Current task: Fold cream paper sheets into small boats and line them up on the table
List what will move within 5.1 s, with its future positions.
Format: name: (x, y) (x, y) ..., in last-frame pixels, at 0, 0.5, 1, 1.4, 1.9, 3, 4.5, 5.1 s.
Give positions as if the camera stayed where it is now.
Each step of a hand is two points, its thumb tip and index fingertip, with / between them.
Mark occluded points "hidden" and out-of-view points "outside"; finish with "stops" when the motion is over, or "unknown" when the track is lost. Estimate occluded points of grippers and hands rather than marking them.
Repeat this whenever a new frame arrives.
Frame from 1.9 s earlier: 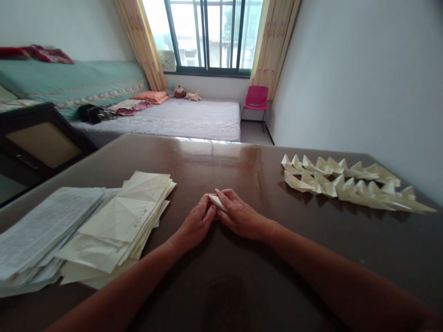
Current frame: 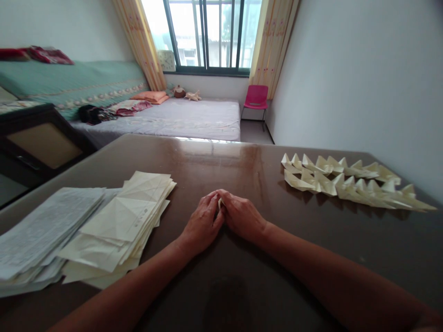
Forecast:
left hand: (222, 209)/(225, 196) (213, 210)/(218, 207) (217, 219)/(222, 217) (215, 222)/(221, 217) (215, 222)/(221, 216) (222, 219)/(216, 223) (208, 193)/(207, 193) (219, 208)/(213, 196)
right hand: (224, 207)/(216, 196) (232, 207)/(225, 204) (234, 216)/(226, 216) (231, 211)/(220, 204) (231, 224)/(224, 216) (226, 209)/(224, 202) (230, 191)/(232, 192) (230, 190)/(234, 190)

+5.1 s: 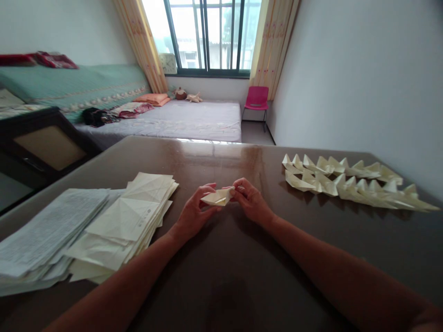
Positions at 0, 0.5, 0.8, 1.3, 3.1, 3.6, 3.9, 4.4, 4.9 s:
cream paper boat: (218, 197) (222, 193) (224, 199) (223, 197) (424, 193) outside outside (442, 214) (442, 214)
creased cream paper sheet: (133, 207) (133, 207) (133, 207) (133, 207) (133, 207) (133, 207) (133, 207) (133, 207) (124, 208)
left hand: (221, 208)/(215, 196) (214, 198)/(208, 203) stops
right hand: (232, 191)/(236, 190) (231, 194)/(233, 188) (226, 204)/(225, 199) (228, 200)/(227, 198) (411, 201)/(409, 203) outside outside (393, 218)/(391, 209) (241, 246)/(229, 246)

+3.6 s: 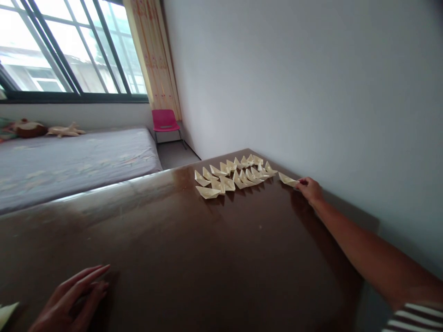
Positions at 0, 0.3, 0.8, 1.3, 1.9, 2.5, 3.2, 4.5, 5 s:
cream paper boat: (288, 181) (284, 179) (274, 181) stops
creased cream paper sheet: hidden hidden hidden hidden (76, 294) (112, 277) (117, 271) (121, 263) (113, 275)
right hand: (296, 184)/(298, 183) (290, 182)/(292, 181) (264, 192)/(262, 187) (153, 327)/outside (168, 240)/(160, 215) (166, 247)/(169, 252) (161, 241)/(162, 241) (162, 261)/(165, 260) (157, 264)/(162, 249)

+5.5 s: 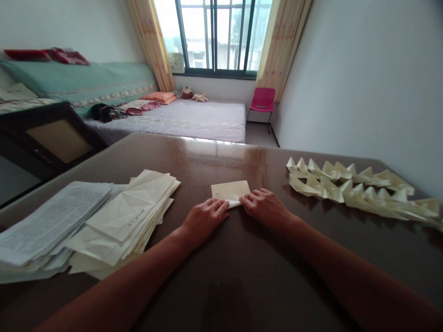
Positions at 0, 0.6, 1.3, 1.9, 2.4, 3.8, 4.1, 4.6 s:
creased cream paper sheet: (230, 194) (234, 198) (237, 208) stops
left hand: (228, 214)/(229, 205) (222, 211)/(226, 208) (215, 221)/(227, 223) (212, 220)/(225, 219) (236, 239)/(240, 211) (233, 236)/(238, 214) (229, 230)/(232, 216) (229, 224)/(224, 225)
right hand: (246, 206)/(246, 205) (245, 212)/(244, 210) (247, 209)/(252, 215) (248, 204)/(254, 207) (247, 205)/(254, 207) (251, 226)/(243, 209) (257, 225)/(250, 210) (238, 214)/(238, 189)

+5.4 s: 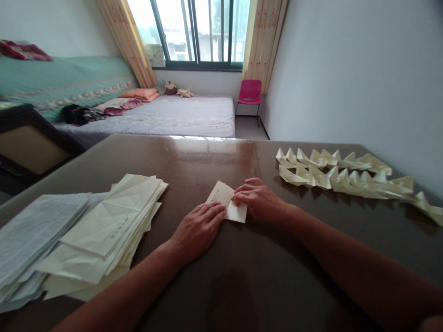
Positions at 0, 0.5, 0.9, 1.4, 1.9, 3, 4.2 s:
left hand: (220, 224)/(231, 215) (218, 226)/(228, 222) (218, 226)/(227, 224) (218, 225)/(226, 221) (219, 227)/(232, 217) (219, 222)/(226, 212) (220, 210)/(215, 215)
right hand: (246, 206)/(236, 206) (243, 216)/(240, 218) (234, 203)/(241, 205) (233, 202)/(240, 203) (232, 202)/(239, 202) (237, 216)/(232, 212) (231, 219)/(237, 221)

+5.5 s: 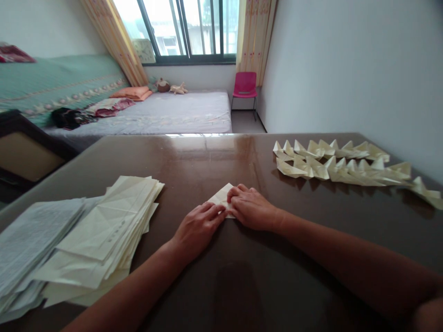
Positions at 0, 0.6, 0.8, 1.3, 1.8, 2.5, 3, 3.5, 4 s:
creased cream paper sheet: (224, 200) (220, 202) (220, 202) (221, 201) (224, 199) (229, 214) (231, 215) (221, 211) (221, 211)
left hand: (222, 222)/(230, 214) (221, 229)/(235, 215) (223, 229)/(236, 215) (228, 226)/(237, 216) (225, 222)/(230, 217) (223, 223)/(228, 215) (223, 228)/(229, 212) (214, 222)/(222, 214) (210, 220)/(210, 226)
right hand: (227, 211)/(231, 209) (235, 207)/(236, 208) (230, 205)/(234, 202) (228, 199)/(225, 190) (237, 205)/(242, 203) (228, 221)/(231, 227) (246, 228)/(245, 218) (236, 215)/(226, 212) (234, 207)/(233, 210)

